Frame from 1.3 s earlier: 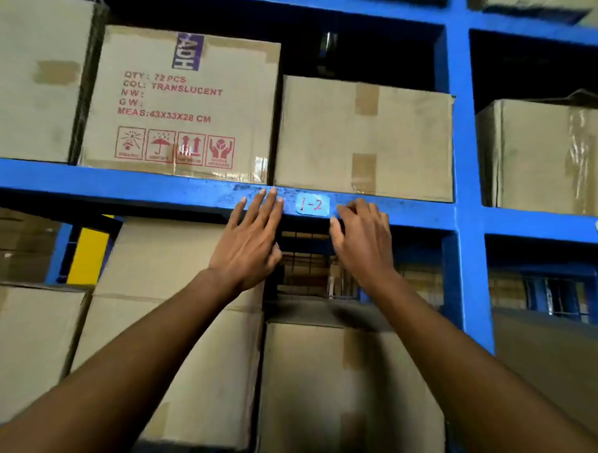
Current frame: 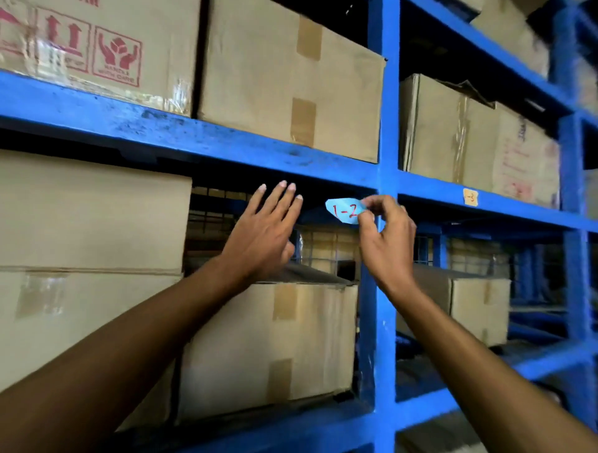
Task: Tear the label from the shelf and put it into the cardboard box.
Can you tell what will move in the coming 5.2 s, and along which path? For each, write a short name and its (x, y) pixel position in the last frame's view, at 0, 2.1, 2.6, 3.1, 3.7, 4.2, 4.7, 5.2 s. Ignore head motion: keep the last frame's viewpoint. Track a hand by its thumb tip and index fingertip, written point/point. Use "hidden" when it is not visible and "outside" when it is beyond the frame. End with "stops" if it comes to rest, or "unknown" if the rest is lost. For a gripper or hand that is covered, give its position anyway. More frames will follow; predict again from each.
light blue 1-2 label: (345, 210) hidden outside stops
left hand: (289, 240)/(298, 191) outside outside outside outside outside outside outside

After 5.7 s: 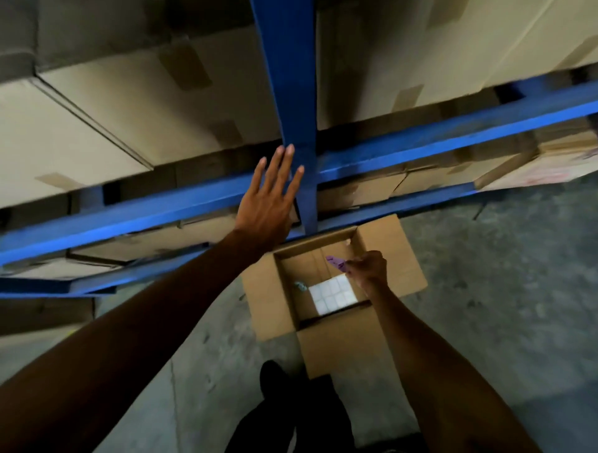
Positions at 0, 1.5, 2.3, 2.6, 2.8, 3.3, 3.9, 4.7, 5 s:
purple 1-4 label: (337, 263) hidden hidden hidden hidden hidden (334, 296) stops
orange 1-3 label: hidden hidden hidden hidden hidden hidden (363, 124) (309, 285) (309, 285)

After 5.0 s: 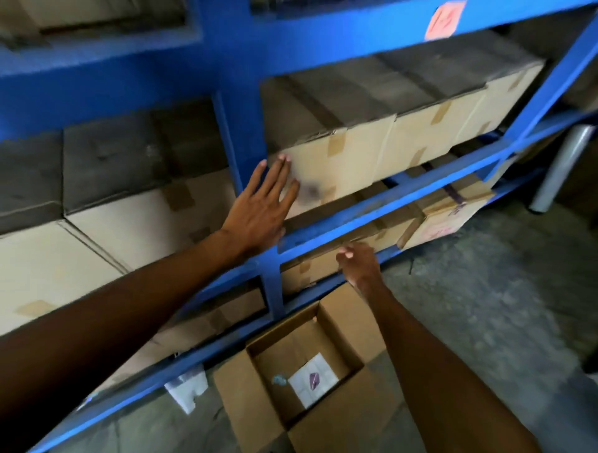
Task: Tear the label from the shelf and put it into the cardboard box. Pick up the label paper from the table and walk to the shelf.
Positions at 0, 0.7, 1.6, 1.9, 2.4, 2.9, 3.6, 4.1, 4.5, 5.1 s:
pink 1-5 label: (445, 20) (445, 20) (442, 37) (366, 147) (317, 296) (329, 329) hidden hidden hidden hidden
left hand: (281, 221)/(295, 171) (330, 112)/outside (316, 116)/(340, 37) (276, 205)/(293, 157) (260, 223)/(274, 190) (269, 220)/(280, 190) (520, 397)/(520, 351) outside outside outside
right hand: (341, 254)/(337, 257) (463, 16)/(466, 22) (443, 52)/(443, 67) (368, 156)/(369, 163) (318, 293)/(324, 304) (327, 313)/(331, 316) (576, 441)/(596, 422) outside outside outside

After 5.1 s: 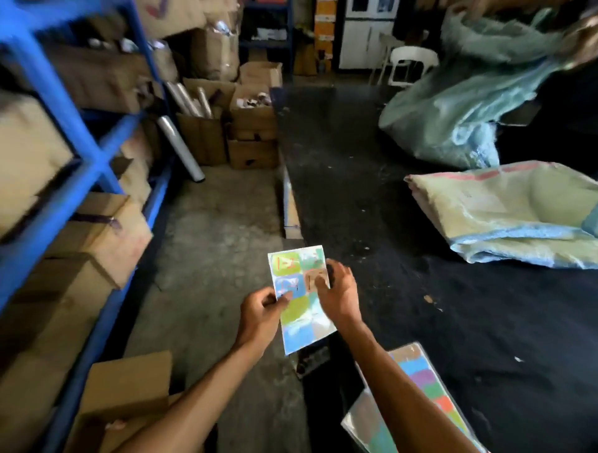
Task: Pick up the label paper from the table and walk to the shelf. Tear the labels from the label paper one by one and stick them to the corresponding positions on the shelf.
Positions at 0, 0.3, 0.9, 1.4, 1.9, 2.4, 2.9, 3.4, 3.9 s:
multicolored label sheet: (303, 298) (126, 271) hidden hidden hidden hidden hidden hidden hidden
lime green 1-2 label: (286, 262) (94, 225) hidden hidden hidden hidden hidden hidden hidden
blue 1-4 label: (290, 285) (103, 257) hidden hidden hidden hidden hidden hidden hidden
teal 1-3 label: (311, 258) (140, 214) hidden hidden hidden hidden hidden hidden hidden
left hand: (289, 296)/(287, 305) (96, 269)/(98, 264) unknown
right hand: (318, 279)/(320, 266) (161, 233)/(159, 218) unknown

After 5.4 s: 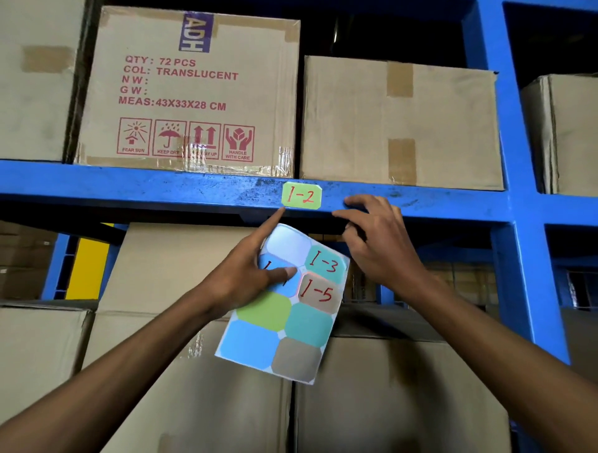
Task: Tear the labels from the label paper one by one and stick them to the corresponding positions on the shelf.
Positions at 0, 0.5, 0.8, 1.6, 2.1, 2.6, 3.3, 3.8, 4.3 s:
multicolored label sheet: (288, 303) (327, 312) (332, 339) outside outside outside outside outside outside
blue 1-4 label: (278, 275) (300, 288) (304, 311) outside outside outside outside outside outside
teal 1-3 label: (326, 262) (343, 248) (345, 269) (267, 408) outside outside outside outside outside
left hand: (294, 268)/(286, 205) (301, 282)/(265, 218) (301, 302)/(265, 234) (194, 439)/(224, 389) outside outside outside outside outside
right hand: (349, 222)/(336, 207) (343, 287)/(339, 265) (337, 318)/(335, 292) outside outside outside outside outside outside

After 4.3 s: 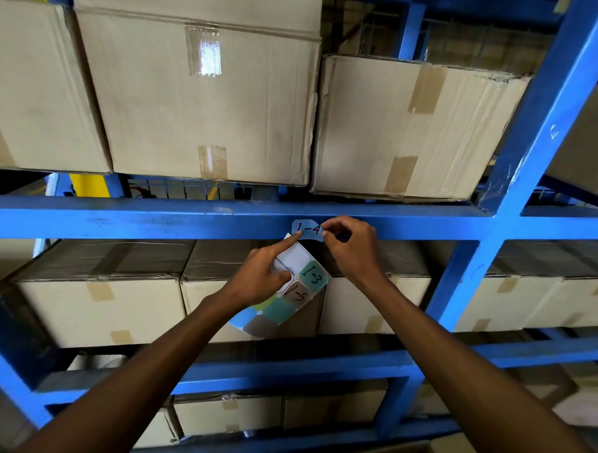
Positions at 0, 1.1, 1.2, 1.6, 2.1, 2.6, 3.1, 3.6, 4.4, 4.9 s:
multicolored label sheet: (283, 290) (281, 287) (281, 288) (273, 292) (273, 294) (358, 287) outside outside outside outside
teal 1-3 label: (314, 276) (311, 275) (310, 275) (304, 276) (305, 279) (388, 245) outside outside outside outside
left hand: (290, 270)/(297, 225) (287, 270)/(296, 224) (286, 269)/(297, 223) (279, 269)/(292, 226) (281, 274)/(292, 233) (342, 261)/(345, 213) outside/(560, 165) outside outside outside
right hand: (323, 230)/(321, 226) (321, 227)/(322, 224) (321, 226)/(323, 222) (328, 223)/(339, 222) (325, 238)/(332, 231) (419, 234)/(418, 226) outside outside outside outside

